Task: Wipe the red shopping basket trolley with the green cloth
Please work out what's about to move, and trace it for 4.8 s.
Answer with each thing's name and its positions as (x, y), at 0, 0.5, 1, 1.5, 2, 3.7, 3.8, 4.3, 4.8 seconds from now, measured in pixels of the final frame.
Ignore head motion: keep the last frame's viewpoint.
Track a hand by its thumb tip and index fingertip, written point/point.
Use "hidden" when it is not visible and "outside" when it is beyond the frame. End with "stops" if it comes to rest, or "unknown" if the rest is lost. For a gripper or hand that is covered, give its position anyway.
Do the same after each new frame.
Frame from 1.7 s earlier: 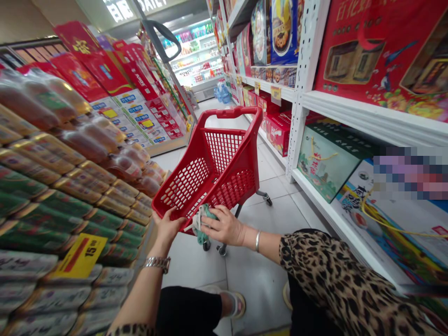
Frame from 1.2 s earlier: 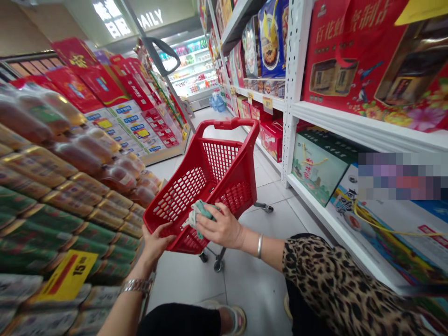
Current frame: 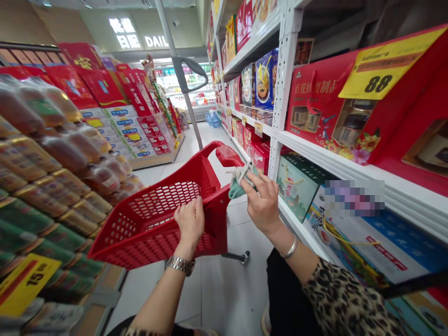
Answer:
red shopping basket trolley: (171, 213) (162, 219) (155, 234) (171, 238) (191, 222) (188, 230) (188, 231) (182, 240) (172, 234)
green cloth: (242, 180) (216, 212) (209, 254) (234, 181) (233, 202) (198, 255) (210, 245) (198, 249) (176, 269)
left hand: (198, 199)/(203, 209) (175, 221)/(180, 232) (169, 249)/(185, 255) (167, 242)/(178, 253) (164, 224)/(176, 231) (142, 232)/(149, 240) (139, 234)/(147, 243) (117, 255)/(146, 245) (120, 277)/(150, 271)
right hand: (250, 192)/(236, 180) (233, 212)/(210, 211) (223, 251)/(198, 259) (248, 180)/(228, 181) (244, 205)/(223, 203) (210, 264)/(187, 266) (221, 251)/(202, 248) (208, 254)/(188, 253) (187, 269)/(167, 274)

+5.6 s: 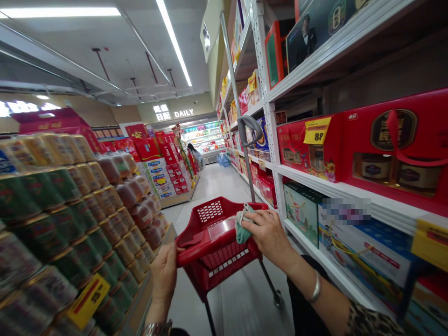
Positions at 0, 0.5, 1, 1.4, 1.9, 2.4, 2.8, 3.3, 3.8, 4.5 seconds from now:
red shopping basket trolley: (220, 241) (222, 237) (221, 237) (215, 231) (212, 237) (215, 237) (214, 237) (213, 235) (217, 234) (209, 237)
green cloth: (243, 225) (251, 220) (241, 224) (217, 240) (232, 232) (250, 218) (245, 223) (232, 232) (257, 215) (225, 234)
left hand: (174, 245)/(180, 256) (190, 240)/(191, 237) (195, 246)/(194, 242) (185, 251)/(185, 243) (178, 252)/(177, 247) (180, 251)/(180, 245) (180, 250)/(179, 245) (181, 250)/(180, 244) (183, 248)/(182, 242) (174, 251)/(171, 247)
right hand: (251, 225)/(239, 225) (258, 220)/(247, 218) (246, 225)/(236, 223) (214, 245)/(212, 244) (237, 232)/(228, 232) (258, 220)/(247, 217) (252, 224)/(241, 222) (237, 235)/(226, 233) (263, 218)/(254, 213) (226, 236)/(221, 237)

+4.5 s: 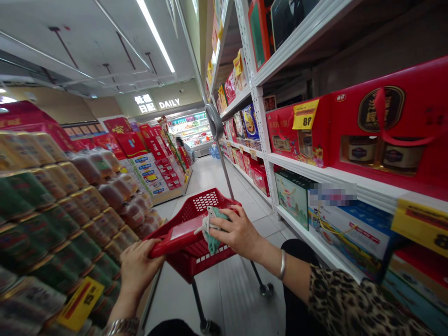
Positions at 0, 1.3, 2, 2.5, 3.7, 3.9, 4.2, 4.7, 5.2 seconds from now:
red shopping basket trolley: (199, 231) (197, 231) (191, 227) (194, 231) (224, 227) (227, 228) (228, 215) (228, 216) (226, 218)
green cloth: (213, 229) (224, 216) (219, 219) (225, 235) (216, 204) (221, 216) (224, 228) (214, 248) (237, 254)
left hand: (163, 250)/(160, 245) (155, 248)/(157, 242) (208, 229)/(206, 218) (190, 244)/(195, 231) (191, 223)/(189, 232) (192, 220)/(190, 230) (193, 219)/(190, 230) (188, 221)/(187, 230) (185, 222)/(184, 231)
right hand: (214, 230)/(209, 232) (232, 216)/(221, 217) (225, 218)/(215, 219) (231, 235)/(220, 237) (224, 209)/(210, 206) (230, 219)/(216, 217) (231, 232)/(219, 231) (217, 257)/(211, 259) (239, 260)/(233, 262)

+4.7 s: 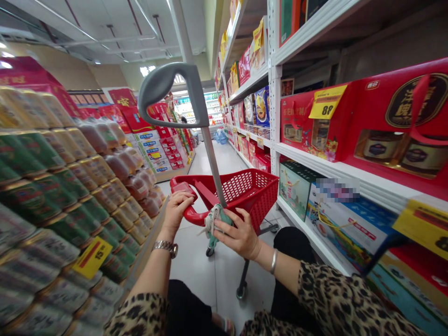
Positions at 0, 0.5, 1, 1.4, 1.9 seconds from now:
red shopping basket trolley: (231, 198) (229, 200) (223, 194) (221, 193) (222, 197)
green cloth: (216, 224) (236, 233) (215, 214) (221, 221) (238, 216)
right hand: (218, 232)/(212, 234) (236, 238)/(231, 240) (221, 219)/(210, 218) (225, 226)/(216, 224) (240, 222)/(232, 218)

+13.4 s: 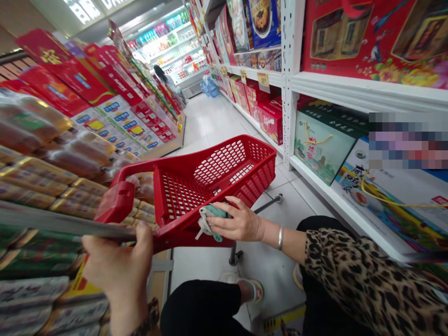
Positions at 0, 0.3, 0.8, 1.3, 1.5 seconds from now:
green cloth: (211, 221) (225, 210) (243, 194) (270, 166) (277, 156)
right hand: (216, 229)/(211, 233) (228, 216)/(223, 219) (249, 195)/(238, 196) (278, 171)/(267, 164) (283, 163)/(275, 153)

